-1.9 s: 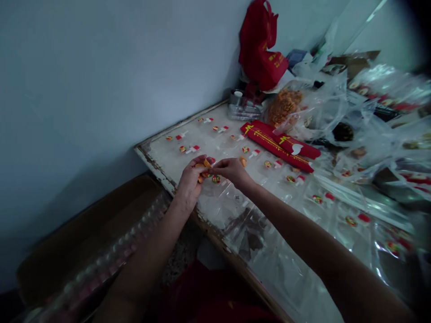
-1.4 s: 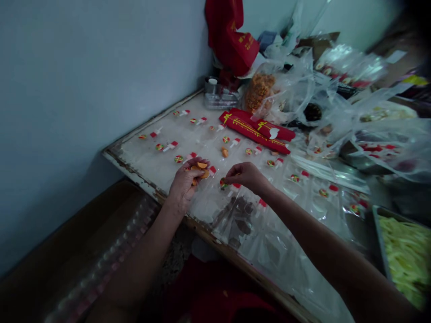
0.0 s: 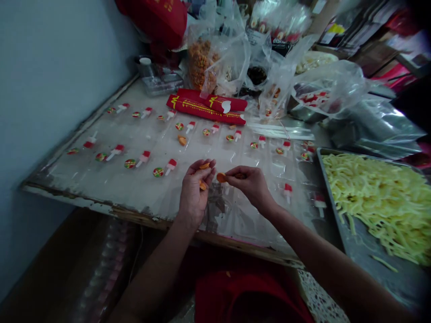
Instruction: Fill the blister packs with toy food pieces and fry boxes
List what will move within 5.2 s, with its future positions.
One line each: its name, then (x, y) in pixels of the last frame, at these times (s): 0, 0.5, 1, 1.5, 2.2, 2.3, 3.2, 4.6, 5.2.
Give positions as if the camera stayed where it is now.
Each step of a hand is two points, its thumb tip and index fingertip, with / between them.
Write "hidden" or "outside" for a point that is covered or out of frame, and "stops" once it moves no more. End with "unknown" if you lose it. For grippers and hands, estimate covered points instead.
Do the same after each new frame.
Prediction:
round multicolored toy pizza: (221, 178) (219, 188) stops
round multicolored toy pizza: hidden (213, 175) (259, 188) (256, 190) (252, 193) stops
handful of round toy pizzas: (203, 179) (202, 182) (217, 184) (236, 201) (232, 200) (239, 200) (241, 197) (288, 200) (312, 214)
orange toy food wedge: hidden (218, 168) (230, 171) (251, 186) (247, 186) (255, 187) (256, 184) (296, 195) (344, 207)
left hand: (212, 169)/(205, 163) (191, 157)/(214, 157) (211, 160)/(228, 158) (221, 173)/(244, 172) (223, 172)/(241, 167) (231, 172)/(250, 170) (232, 173)/(252, 168) (286, 173)/(309, 179) (315, 208)/(317, 189)
right hand: (224, 178)/(225, 178) (224, 186)/(220, 179) (256, 185)/(253, 184) (256, 190)/(251, 189) (285, 196)/(285, 196) (281, 196)/(283, 196) (246, 208)/(242, 204) (296, 198)/(295, 196) (347, 202)/(337, 204)

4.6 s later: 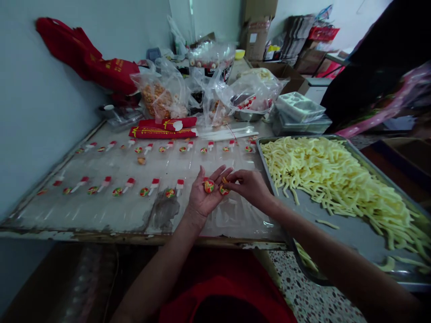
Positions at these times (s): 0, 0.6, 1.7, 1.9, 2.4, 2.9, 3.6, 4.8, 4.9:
handful of round toy pizzas: (209, 186) (233, 193) (253, 189) (256, 189) (256, 189) (256, 189) hidden hidden hidden
orange toy food wedge: (224, 181) (258, 181) (300, 194) (298, 193) (275, 173) (245, 169) (169, 153) hidden hidden
left hand: (205, 164)/(227, 165) (238, 187)/(239, 171) (264, 189)/(266, 188) (257, 187)/(257, 183) (266, 174)/(262, 176) (246, 164)/(244, 168) (164, 150)/(169, 153) unknown
right hand: (224, 184)/(225, 182) (255, 175)/(256, 180) (302, 189)/(298, 193) (300, 189)/(296, 193) (276, 176)/(274, 177) (248, 165)/(247, 170) (164, 148)/(171, 151) (150, 122)/(144, 120) (149, 122)/(143, 119)

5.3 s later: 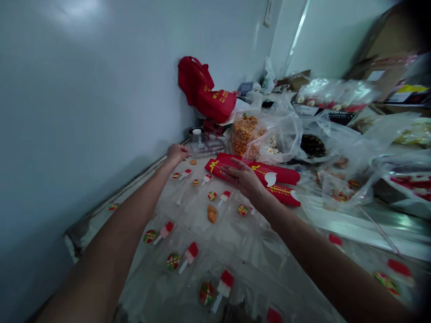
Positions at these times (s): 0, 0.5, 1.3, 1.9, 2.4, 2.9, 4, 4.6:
small orange toy food pieces: (211, 214) (211, 214) (211, 214) (211, 214) (211, 214) (211, 214) (209, 207) (202, 201)
left hand: (195, 157)/(193, 156) (219, 161)/(212, 166) (217, 168)/(215, 167) (198, 156)/(199, 155) (203, 161)/(199, 160) (205, 161)/(205, 161) (204, 160)/(205, 161) (193, 175)/(191, 174)
right hand: (228, 171)/(232, 160) (210, 169)/(213, 152) (212, 165)/(214, 166) (203, 157)/(200, 159) (205, 155)/(205, 156) (225, 179)/(223, 180) (210, 205)/(209, 201) (213, 211)/(211, 212)

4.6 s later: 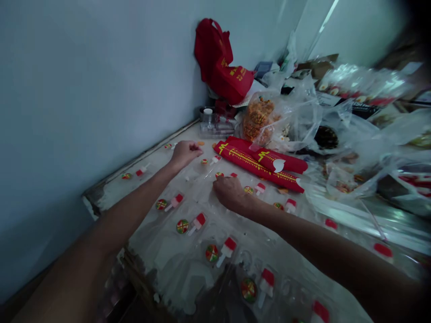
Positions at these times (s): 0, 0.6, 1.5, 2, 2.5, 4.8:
small orange toy food pieces: (213, 177) (206, 169) (225, 151) (234, 143) hidden hidden
left hand: (203, 153)/(202, 153) (209, 170)/(209, 168) (214, 141)/(216, 141) (211, 143)/(212, 143) unknown
right hand: (221, 189)/(218, 190) (207, 173)/(209, 174) (229, 144)/(230, 145) (236, 147)/(232, 136) (228, 149)/(225, 139) (216, 142)/(215, 142)

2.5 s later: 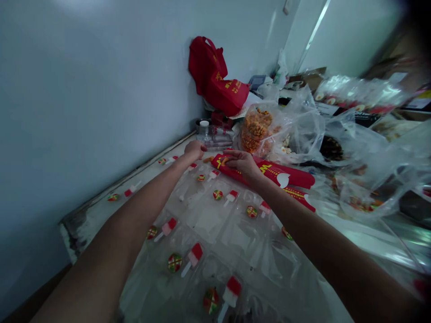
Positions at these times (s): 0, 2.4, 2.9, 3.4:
right hand: (227, 165)/(223, 154) (214, 155)/(212, 155) (213, 155)/(213, 155) (211, 158)/(211, 157)

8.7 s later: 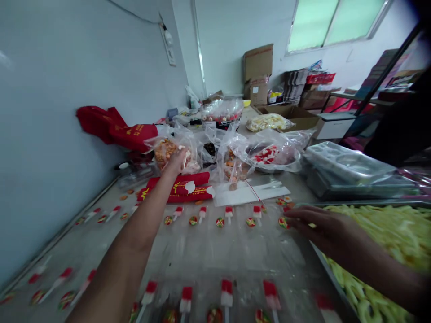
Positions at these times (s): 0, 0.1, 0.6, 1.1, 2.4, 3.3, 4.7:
handful of toy fried eggs: (184, 152) (185, 162) (190, 189) (196, 221) (204, 278) (201, 240) (156, 227)
toy fried egg: hidden hidden (227, 287) (227, 287) (216, 291) hidden hidden
left hand: (193, 145)/(192, 154) (194, 160)/(191, 165) (251, 221)/(240, 225) (202, 221)/(205, 215) (227, 288)/(224, 279) (214, 227)/(211, 228) (168, 223)/(166, 218)
right hand: (294, 222)/(282, 218) (273, 210)/(262, 205) (241, 208)/(241, 208) (277, 206)/(274, 204) (229, 298)/(233, 279) (224, 233)/(218, 223) (196, 207)/(193, 207)

